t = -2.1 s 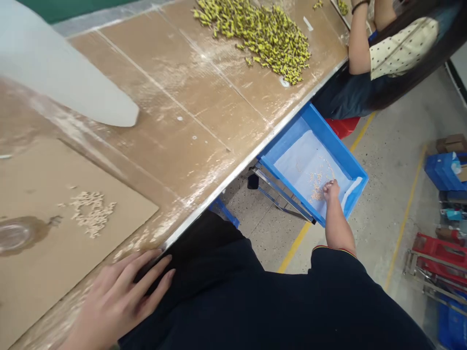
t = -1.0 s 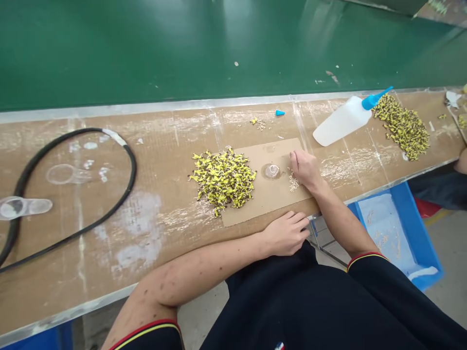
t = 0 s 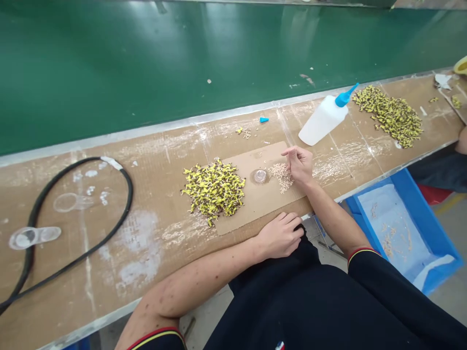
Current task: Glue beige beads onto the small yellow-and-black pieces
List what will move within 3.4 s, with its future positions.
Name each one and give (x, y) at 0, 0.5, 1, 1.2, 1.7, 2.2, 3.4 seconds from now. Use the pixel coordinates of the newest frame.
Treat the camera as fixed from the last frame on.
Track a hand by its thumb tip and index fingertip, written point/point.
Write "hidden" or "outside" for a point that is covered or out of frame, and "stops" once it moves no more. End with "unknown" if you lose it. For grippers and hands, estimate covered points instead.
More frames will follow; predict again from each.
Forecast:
handful of beige beads: hidden hidden hidden hidden (402, 255) (381, 191) (284, 172)
left hand: (300, 240)/(296, 236) (295, 231)/(301, 225) (288, 225)/(298, 221) (288, 225)/(297, 222) (289, 227)/(297, 222) (299, 235)/(299, 229) (296, 237)/(296, 231)
right hand: (290, 149)/(281, 157) (398, 219)/(389, 222) (378, 241)/(383, 249) (379, 242)/(380, 248) (402, 237)/(397, 240) (380, 178)/(378, 192) (282, 174)/(289, 175)

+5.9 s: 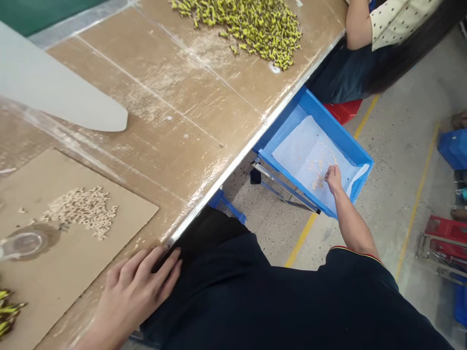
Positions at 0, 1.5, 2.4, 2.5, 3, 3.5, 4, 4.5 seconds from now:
handful of beige beads: (325, 178) (86, 223) hidden hidden hidden hidden hidden hidden
left hand: (174, 262)/(178, 252) (181, 273)/(183, 259) (171, 264)/(174, 249) stops
right hand: (321, 162)/(321, 166) (75, 229)/(99, 222) (307, 165)/(311, 160) (301, 165)/(305, 155) (293, 155)/(294, 150) (293, 159)/(294, 154) (297, 162)/(298, 156) (305, 162)/(302, 154)

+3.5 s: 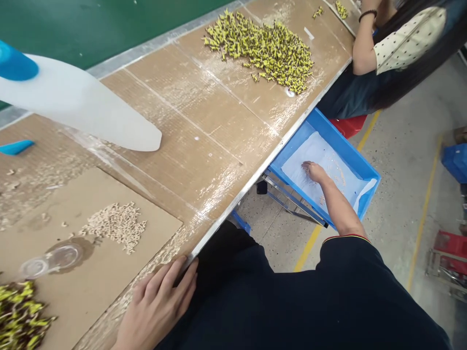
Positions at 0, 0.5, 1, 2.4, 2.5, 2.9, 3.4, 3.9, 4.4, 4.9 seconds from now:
right hand: (302, 172)/(302, 167) (306, 175)/(306, 170) (313, 176)/(310, 167) (312, 181)/(305, 167) (313, 181)/(305, 166) (312, 182)/(305, 168) (312, 181)/(305, 167) (310, 179)/(304, 165) (313, 181)/(307, 167) (315, 183)/(310, 169)

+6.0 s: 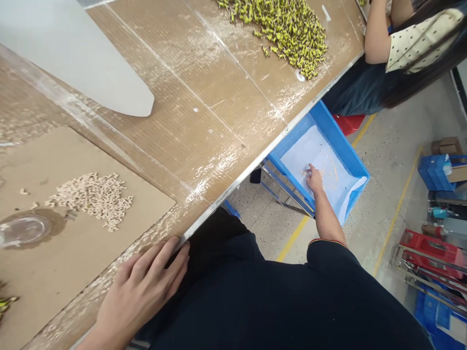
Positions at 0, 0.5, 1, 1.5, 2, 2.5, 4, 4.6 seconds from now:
left hand: (181, 260)/(188, 246) (181, 259)/(187, 246) (183, 257)/(186, 245) (183, 257)/(188, 245) (184, 257)/(188, 246) (183, 256)/(188, 246) (181, 257)/(187, 245) (167, 263)/(184, 245)
right hand: (308, 177)/(308, 164) (310, 178)/(309, 167) (309, 178)/(306, 170) (308, 176)/(310, 172) (310, 172)/(313, 168) (308, 173)/(311, 169) (304, 173)/(306, 170) (303, 174)/(303, 173)

